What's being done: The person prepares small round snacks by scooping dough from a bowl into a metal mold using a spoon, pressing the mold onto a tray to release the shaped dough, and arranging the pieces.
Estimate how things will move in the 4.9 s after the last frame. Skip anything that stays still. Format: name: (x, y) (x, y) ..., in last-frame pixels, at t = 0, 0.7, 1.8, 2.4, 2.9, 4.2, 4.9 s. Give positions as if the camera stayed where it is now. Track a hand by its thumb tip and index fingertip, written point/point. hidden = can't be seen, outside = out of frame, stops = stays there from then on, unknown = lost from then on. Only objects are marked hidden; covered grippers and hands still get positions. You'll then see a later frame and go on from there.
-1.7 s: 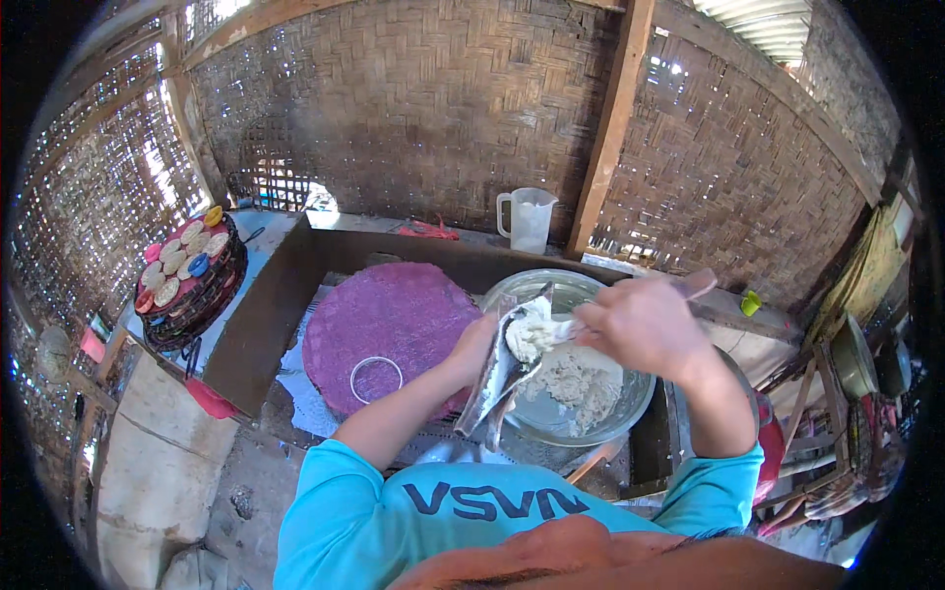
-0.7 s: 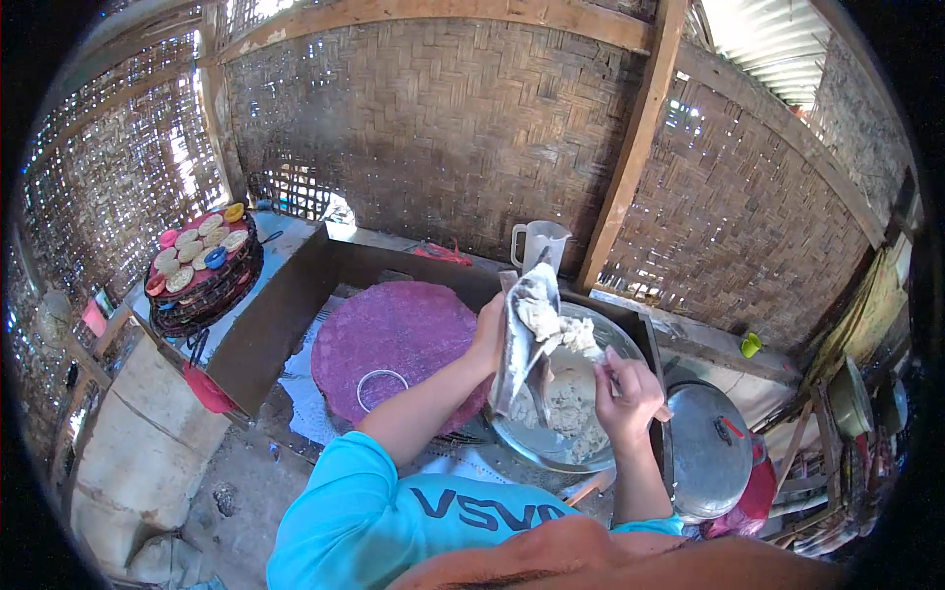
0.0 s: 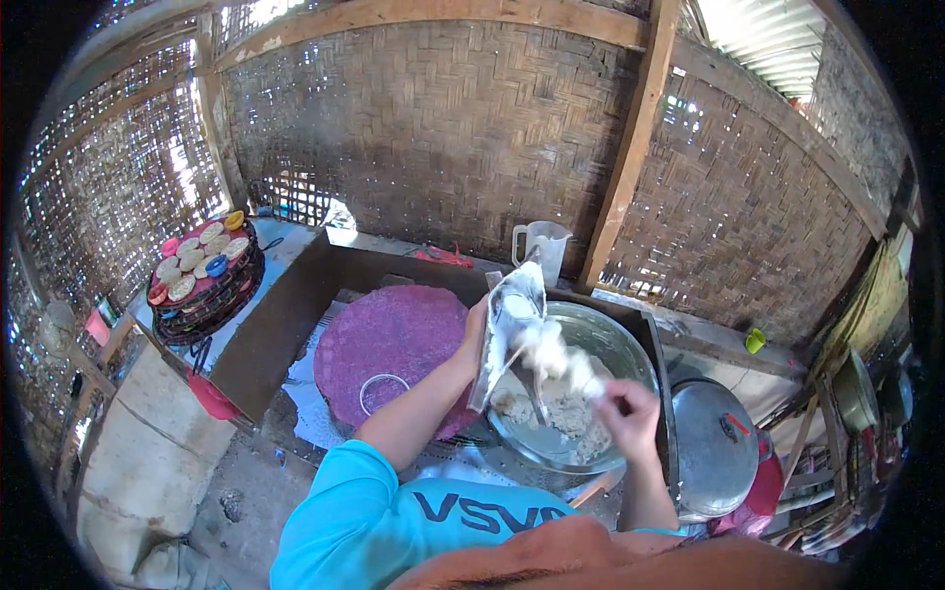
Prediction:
metal dough press mold with barrel and two handles: (509, 322) (463, 297) (422, 295) (490, 401) (420, 396) (356, 361) (357, 350)
press plunger with diamond-shaped handle: (532, 376) (495, 380) (453, 384) (520, 326) (448, 318) (374, 342) (365, 337)
dough-covered spoon: (582, 376) (590, 364) (520, 424) (550, 392) (565, 384) hidden hidden
left hand: (504, 296)/(519, 296) (458, 321)/(466, 320) (410, 332)/(420, 332) (500, 356)/(494, 349) (444, 366)/(432, 368) (368, 377)/(370, 344) (381, 376)/(372, 342)
right hand: (594, 402)/(602, 387) (594, 388)/(603, 371) (546, 436)/(554, 421) (559, 414)/(563, 405) (581, 421)/(588, 410) (372, 408)/(373, 338) (360, 409)/(368, 326)

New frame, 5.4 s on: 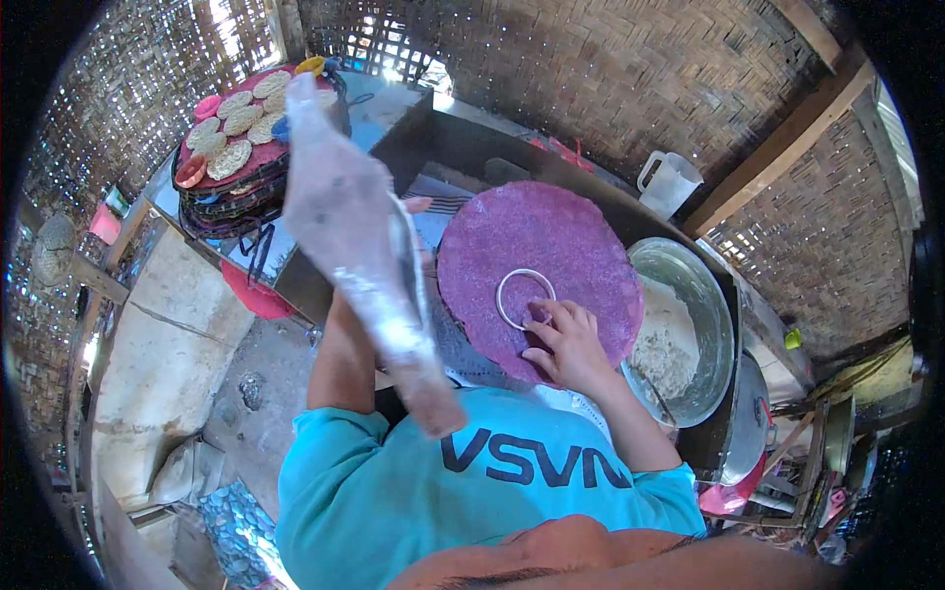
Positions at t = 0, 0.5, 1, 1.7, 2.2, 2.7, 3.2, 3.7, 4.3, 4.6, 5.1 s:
metal dough press mold with barrel and two handles: (402, 265) (447, 277) (540, 341) (547, 330) (563, 305) (546, 331) (578, 314) (424, 295) (442, 298) (434, 302) (492, 255)
press plunger with diamond-shaped handle: (351, 236) (504, 256) (625, 316) (598, 301) (597, 284) (576, 310) (617, 295) (456, 273) (407, 281) (410, 280) (534, 234)
white plastic ring: (526, 299) (523, 313) (518, 332) (518, 332) (518, 332) (518, 332) (518, 332) (531, 334) (495, 285) (498, 290) (490, 287)
left hand: (414, 237)/(404, 190) (479, 290)/(473, 245) (506, 230)/(588, 131) (482, 174)/(540, 175) (495, 152)/(545, 162) (481, 176)/(525, 194) (510, 201)/(555, 201) (457, 272)/(468, 257) (450, 289)/(444, 259) (441, 286)/(434, 257) (464, 216)/(485, 174)
right hand: (533, 357)/(534, 327) (605, 392)/(557, 330) (672, 359)/(567, 383) (645, 345)/(598, 369) (633, 332)/(605, 332) (613, 362)/(591, 358) (648, 365)/(615, 351) (561, 322)/(569, 321) (526, 274)/(537, 275) (524, 281)/(537, 281) (576, 277)/(535, 301)

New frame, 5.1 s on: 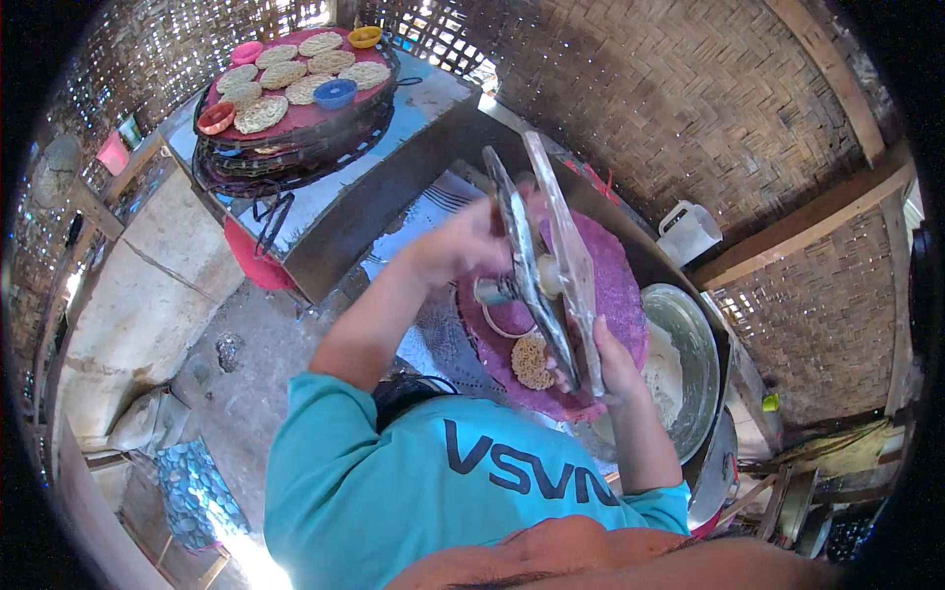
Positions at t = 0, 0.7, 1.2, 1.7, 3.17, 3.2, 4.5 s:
metal dough press mold with barrel and two handles: (523, 277) (532, 299) (538, 286) (513, 295) (683, 392) (686, 395) (537, 448)
press plunger with diamond-shaped handle: (570, 265) (563, 285) (560, 273) (535, 280) (748, 408) (759, 416) (585, 410)
dough-covered spoon: hidden (634, 429) (634, 429) (634, 429) (634, 429) (634, 429) (617, 401)
left hand: (508, 233)/(533, 193) (460, 158)/(515, 163) (467, 151)/(509, 163) (443, 138)/(490, 158) (711, 396)/(714, 376) (712, 389)/(714, 371) (559, 455)/(527, 420)
right hand: (600, 316)/(552, 329) (600, 314)/(579, 351) (597, 303)/(593, 332) (567, 319)/(559, 344) (786, 444)/(794, 445) (780, 445)/(788, 439) (615, 407)/(607, 400)

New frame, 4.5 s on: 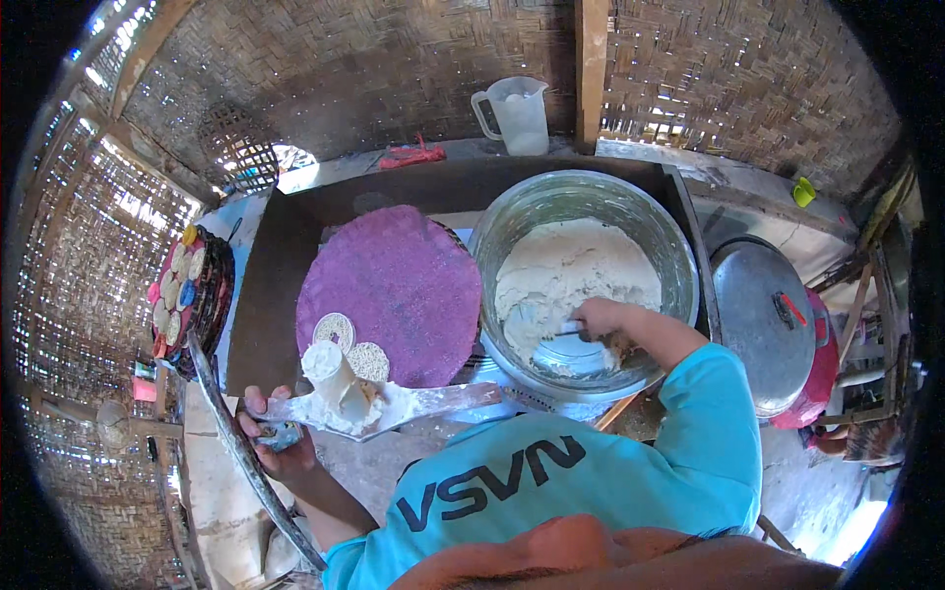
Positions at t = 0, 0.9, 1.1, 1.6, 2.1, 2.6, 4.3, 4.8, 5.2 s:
metal dough press mold with barrel and two handles: (248, 450) (468, 338) (472, 329) (477, 310) (430, 290) (449, 296) (478, 264) (446, 260) (487, 262)
press plunger with diamond-shaped handle: (354, 404) (440, 408) (449, 399) (459, 391) (443, 369) (459, 369) (477, 356) (482, 355) (488, 354)
dough-covered spoon: (579, 326) (555, 310) (536, 319) (552, 341) (579, 305) (555, 316) (537, 310) (528, 366) (551, 317)
left hand: (263, 453)/(258, 434) (485, 342)/(484, 308) (484, 330)/(476, 294) (482, 310)/(477, 279) (459, 285)/(463, 258) (464, 296)/(464, 264) (489, 278)/(468, 240) (430, 241)/(445, 225) (497, 276)/(475, 235)
right hand: (588, 331)/(579, 328) (611, 298)/(621, 280) (558, 321)/(546, 293) (618, 320)/(613, 305) (620, 298)/(626, 281) (613, 302)/(622, 276) (561, 310)/(566, 299) (561, 351)/(573, 339) (569, 309)/(580, 298)

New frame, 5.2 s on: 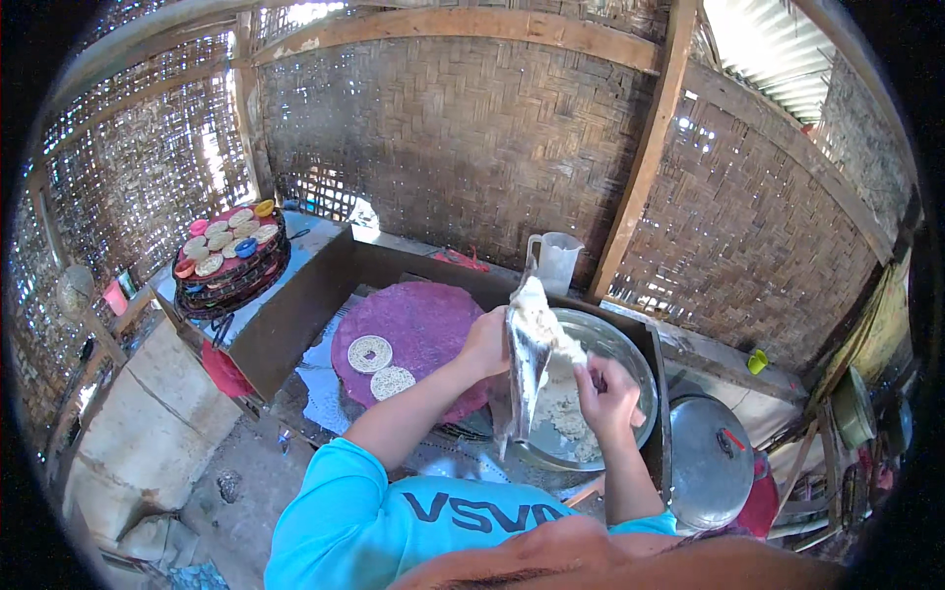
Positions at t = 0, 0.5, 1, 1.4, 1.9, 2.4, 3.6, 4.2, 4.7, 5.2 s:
metal dough press mold with barrel and two handles: (526, 336) (508, 337) (412, 309) (383, 370) (362, 348) (357, 304) (365, 334) (343, 323) (285, 352) (288, 341)
press plunger with diamond-shaped handle: (502, 406) (505, 407) (496, 396) (493, 371) (364, 324) (421, 297) (385, 319) (362, 306) (256, 349) (264, 339)
dough-covered spoon: (579, 358) (581, 356) hidden hidden hidden hidden hidden hidden (488, 396) (488, 396)
white plastic ring: (369, 354) (369, 354) (369, 354) (369, 354) (369, 354) (369, 354) (369, 354) (369, 354) (387, 368) (389, 329)
left hand: (530, 347)/(523, 316) (505, 317)/(521, 319) (471, 334)/(473, 303) (401, 391)/(420, 347) (373, 383)/(377, 345) (351, 331)/(372, 274) (315, 269)/(338, 260) (361, 327)/(359, 301) (285, 322)/(305, 318) (290, 329)/(301, 323)
right hand: (582, 368)/(591, 362) (591, 380)/(596, 374) (580, 398)/(540, 384) (530, 373)/(480, 336) (371, 400)/(362, 323) (420, 359)/(427, 348) (415, 350)/(425, 361) (391, 314)/(395, 315) (407, 358)/(417, 359) (409, 320)/(419, 320)

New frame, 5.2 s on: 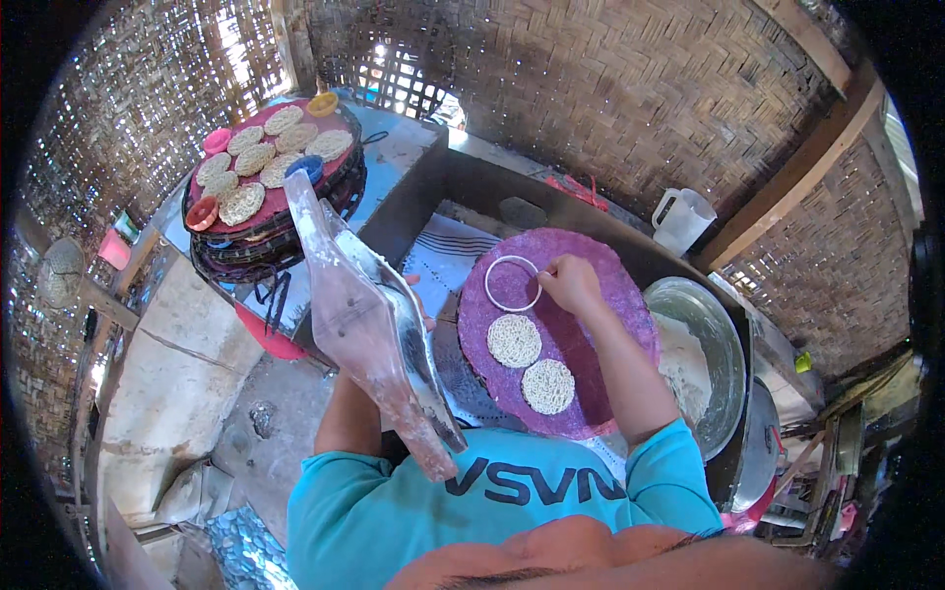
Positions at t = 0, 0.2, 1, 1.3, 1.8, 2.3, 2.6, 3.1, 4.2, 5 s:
metal dough press mold with barrel and two handles: (399, 324) (410, 317) (536, 270) (545, 278) (530, 254) (532, 279) (528, 270) (509, 248) (402, 331) (395, 328)
press plunger with diamond-shaped handle: (359, 322) (371, 315) (581, 246) (578, 256) (549, 237) (548, 262) (544, 256) (527, 231) (372, 325) (364, 322)
left hand: (405, 309)/(414, 291) (421, 306)/(413, 298) (468, 129)/(526, 146) (471, 158)/(506, 179) (453, 140)/(481, 167) (449, 164)/(471, 199) (443, 159)/(467, 195) (531, 250)/(530, 221) (352, 305)/(395, 302) (386, 320)/(384, 308)
right hand: (545, 278)/(552, 277) (544, 285)/(553, 286) (616, 268)/(571, 310) (612, 268)/(590, 310) (585, 256)/(577, 286) (584, 286)/(582, 316) (581, 277)/(583, 304) (579, 277)/(569, 254) (528, 337)/(547, 283) (538, 309)/(550, 270)

